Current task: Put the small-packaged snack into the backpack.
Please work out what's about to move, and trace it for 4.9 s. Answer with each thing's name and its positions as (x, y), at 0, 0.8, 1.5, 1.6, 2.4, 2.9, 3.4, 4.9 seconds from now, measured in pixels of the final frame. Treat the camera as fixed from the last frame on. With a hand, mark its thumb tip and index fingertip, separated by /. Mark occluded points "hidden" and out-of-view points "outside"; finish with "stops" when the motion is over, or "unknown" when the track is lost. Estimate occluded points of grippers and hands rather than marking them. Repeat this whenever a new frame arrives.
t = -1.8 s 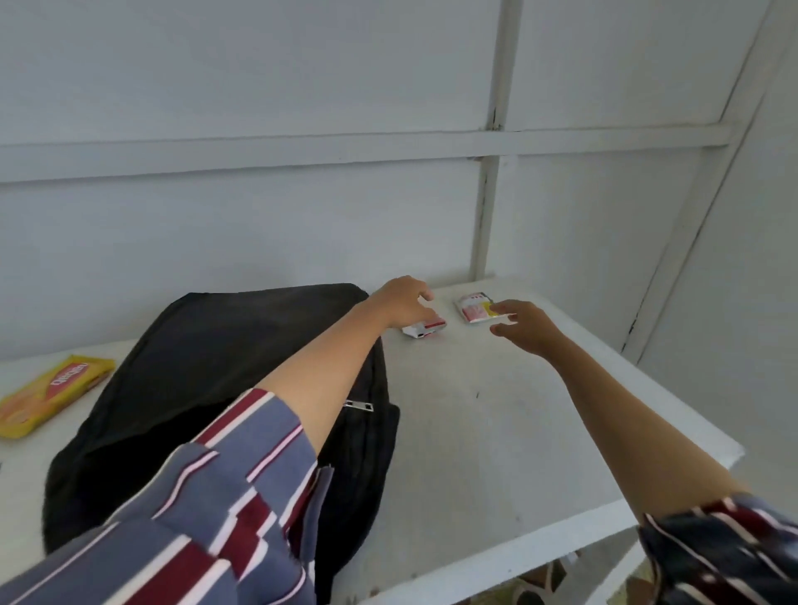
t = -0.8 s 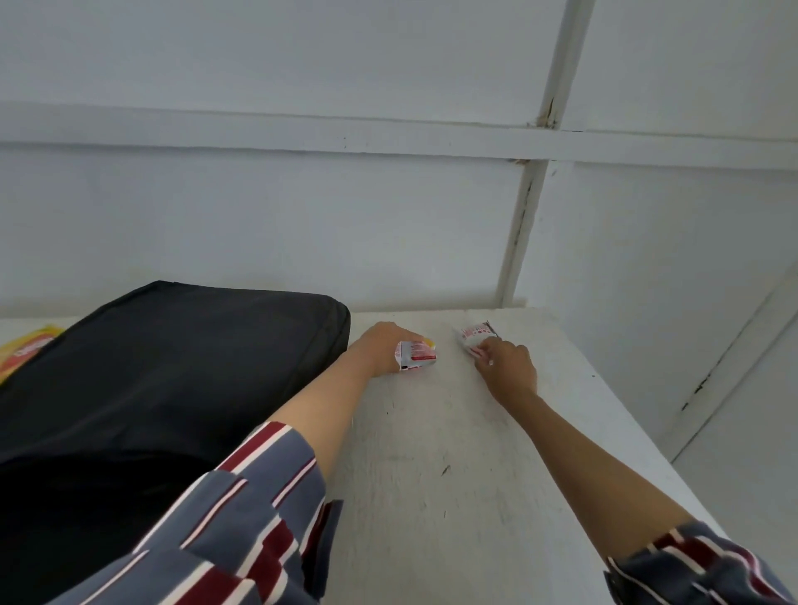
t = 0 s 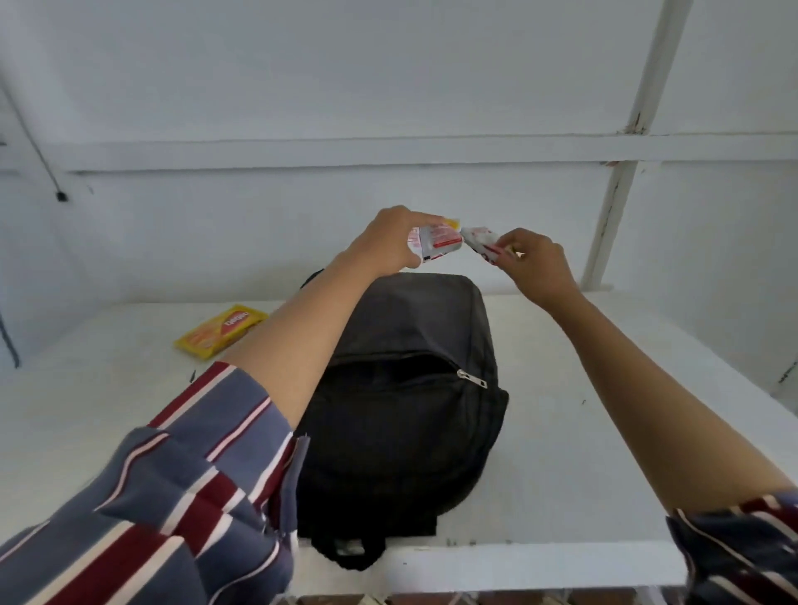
black backpack: (397, 405) (397, 405) (380, 404) (379, 402) (383, 400) (385, 401) (389, 398) (391, 399)
small white and red packet: (435, 240) (354, 316) (354, 282) (358, 281) (365, 285) (363, 286) (358, 285) (369, 332)
small white and red packet: (481, 242) (414, 286) (363, 361) (362, 358) (371, 353) (375, 344) (377, 360) (377, 360)
left hand: (415, 260)/(443, 218) (347, 355)/(353, 297) (333, 300)/(339, 300) (327, 302)/(335, 314) (350, 345)/(364, 300) (351, 344)/(364, 300) (342, 338)/(362, 303) (332, 345)/(364, 291)
right hand: (490, 249)/(494, 247) (447, 291)/(445, 288) (393, 365)/(388, 350) (403, 360)/(392, 344) (395, 364)/(389, 335) (388, 355)/(403, 269) (367, 285)/(359, 268) (396, 342)/(390, 326)

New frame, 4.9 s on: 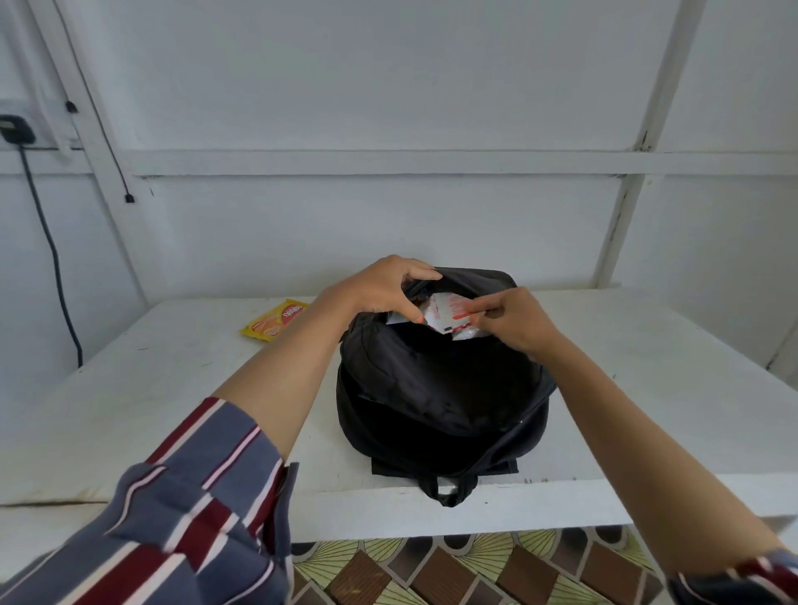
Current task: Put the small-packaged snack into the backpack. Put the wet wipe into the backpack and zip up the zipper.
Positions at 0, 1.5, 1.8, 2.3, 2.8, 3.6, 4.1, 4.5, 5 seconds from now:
yellow wafer snack pack: (276, 321) (276, 321) (276, 321) (276, 321) (253, 303) (250, 290) (260, 246) (391, 293) (465, 411)
left hand: (419, 322)/(440, 278) (421, 327)/(443, 307) (423, 371)/(438, 344) (342, 302)/(339, 285) (269, 327)/(260, 308) (270, 341)/(264, 307) (284, 290)/(285, 255) (376, 312)/(372, 279) (405, 377)/(408, 352)
right hand: (473, 319)/(464, 307) (460, 319)/(439, 322) (461, 330)/(449, 318) (400, 296)/(387, 279) (299, 304)/(285, 291) (296, 310)/(292, 297) (322, 262)/(319, 242) (425, 294)/(423, 273) (474, 373)/(467, 357)

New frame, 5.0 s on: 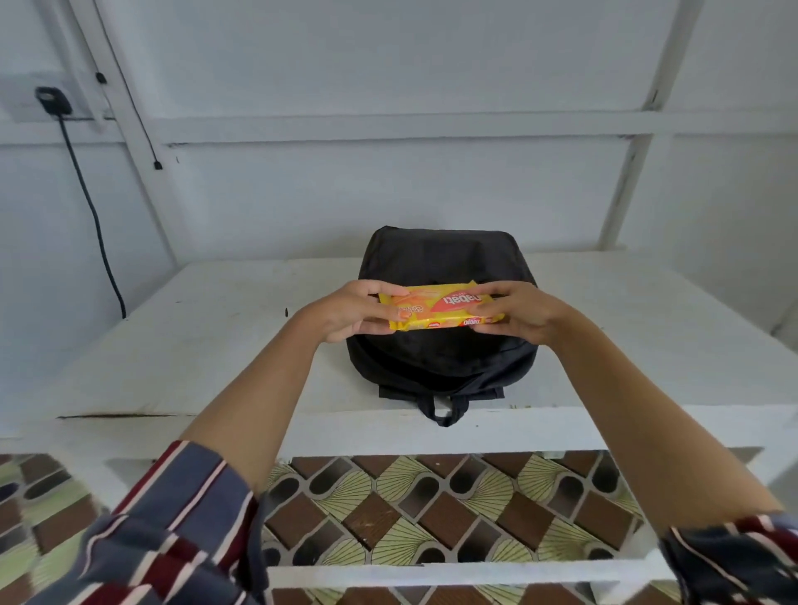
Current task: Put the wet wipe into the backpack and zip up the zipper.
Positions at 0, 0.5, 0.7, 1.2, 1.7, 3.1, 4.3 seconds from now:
yellow wafer snack pack: (439, 306) (451, 302) (458, 293) (459, 269) (450, 263) hidden hidden
left hand: (406, 314)/(409, 294) (419, 313)/(418, 302) (424, 307)/(421, 296) (427, 285)/(415, 264) (416, 291)/(411, 277) (440, 292)/(447, 255) (513, 309)/(511, 281)
right hand: (466, 311)/(461, 299) (473, 307)/(469, 300) (478, 300)/(473, 291) (474, 273)/(484, 259) (478, 282)/(486, 263) (490, 279)/(488, 239) (523, 303)/(526, 308)

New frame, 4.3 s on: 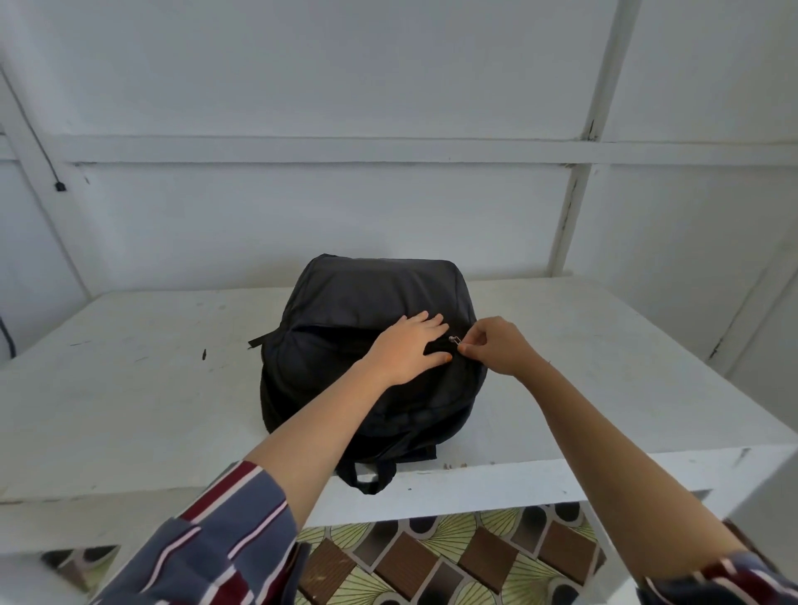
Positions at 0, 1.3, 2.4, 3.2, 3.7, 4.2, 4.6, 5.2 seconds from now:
left hand: (449, 352)/(447, 319) (415, 326)/(414, 322) (353, 312)/(351, 324) (298, 318)/(298, 319) (299, 325)/(292, 304) (471, 351)/(465, 305) (465, 357)/(461, 319) (462, 365)/(461, 326)
right hand: (459, 345)/(464, 349) (454, 344)/(448, 331) (380, 326)/(382, 294) (318, 334)/(318, 295) (333, 345)/(328, 316) (504, 348)/(495, 330) (484, 362)/(470, 354) (486, 381)/(481, 390)

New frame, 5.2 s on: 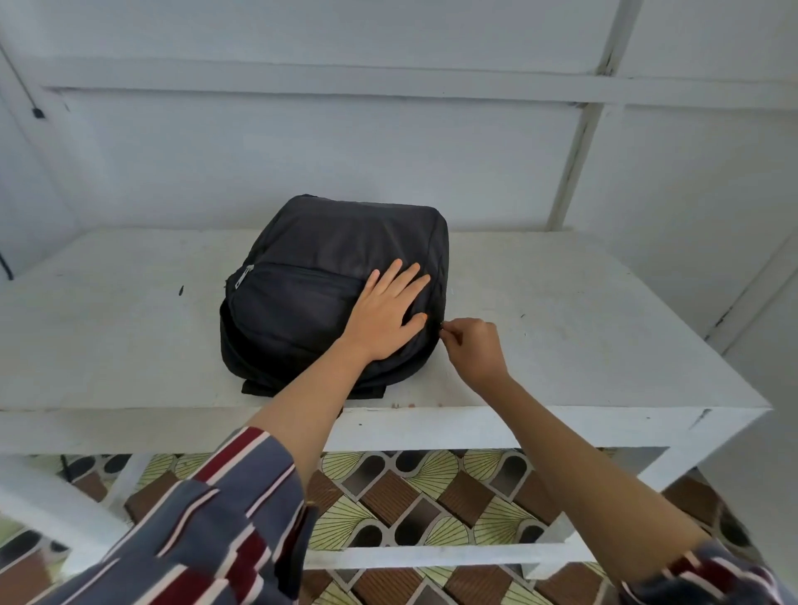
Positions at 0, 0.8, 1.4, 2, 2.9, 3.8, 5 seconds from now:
black backpack: (337, 297) (323, 300) (317, 301) (319, 299) (327, 300) (327, 303) (303, 300)
left hand: (422, 310)/(426, 271) (406, 332)/(417, 303) (407, 352)/(409, 340) (398, 357)/(388, 361) (358, 379)/(344, 386) (295, 382)/(277, 397) (219, 355)/(201, 366)
right hand: (446, 327)/(442, 336) (413, 357)/(420, 369) (431, 354)/(410, 353) (422, 348)/(425, 349) (386, 379)/(372, 357) (318, 393)/(316, 349) (234, 366)/(234, 317)

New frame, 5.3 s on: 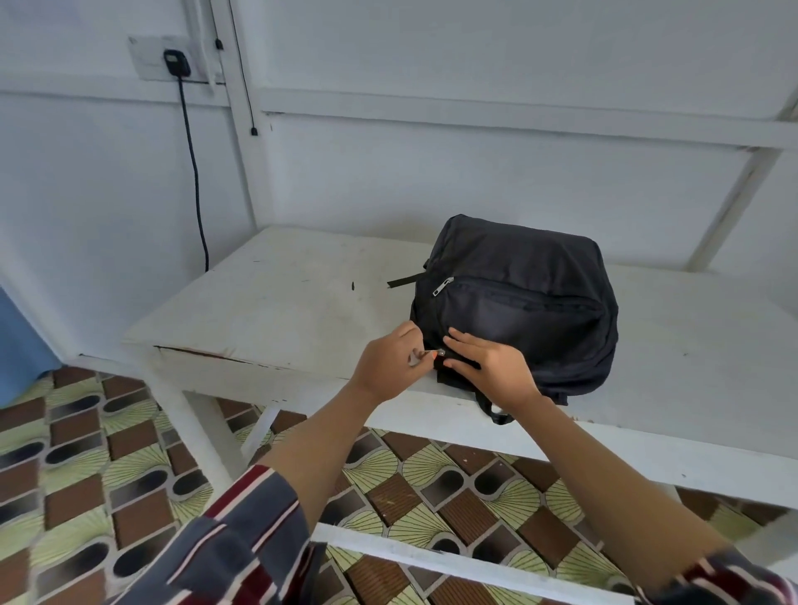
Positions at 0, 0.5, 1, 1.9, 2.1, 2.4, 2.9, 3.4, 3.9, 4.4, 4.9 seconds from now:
black backpack: (515, 309) (511, 308) (505, 305) (493, 300) (496, 301) (499, 302) (507, 304) (505, 307) (513, 314) (531, 267) (537, 176)
left hand: (428, 349)/(411, 357) (405, 333)/(392, 339) (410, 323)/(402, 324) (405, 322)/(392, 328) (404, 327)/(391, 333) (402, 307)/(386, 309) (405, 292)/(395, 296) (409, 282)/(416, 262) (420, 338)/(431, 296) (452, 249)/(448, 245) (478, 115)/(461, 97)
right hand: (449, 362)/(446, 337) (445, 350)/(450, 333) (425, 336)/(427, 320) (422, 327)/(430, 316) (423, 327)/(430, 323) (424, 329)/(429, 326) (419, 329)/(422, 313) (438, 304)/(436, 287) (609, 384)/(608, 324) (627, 273)/(622, 279) (628, 127)/(630, 130)

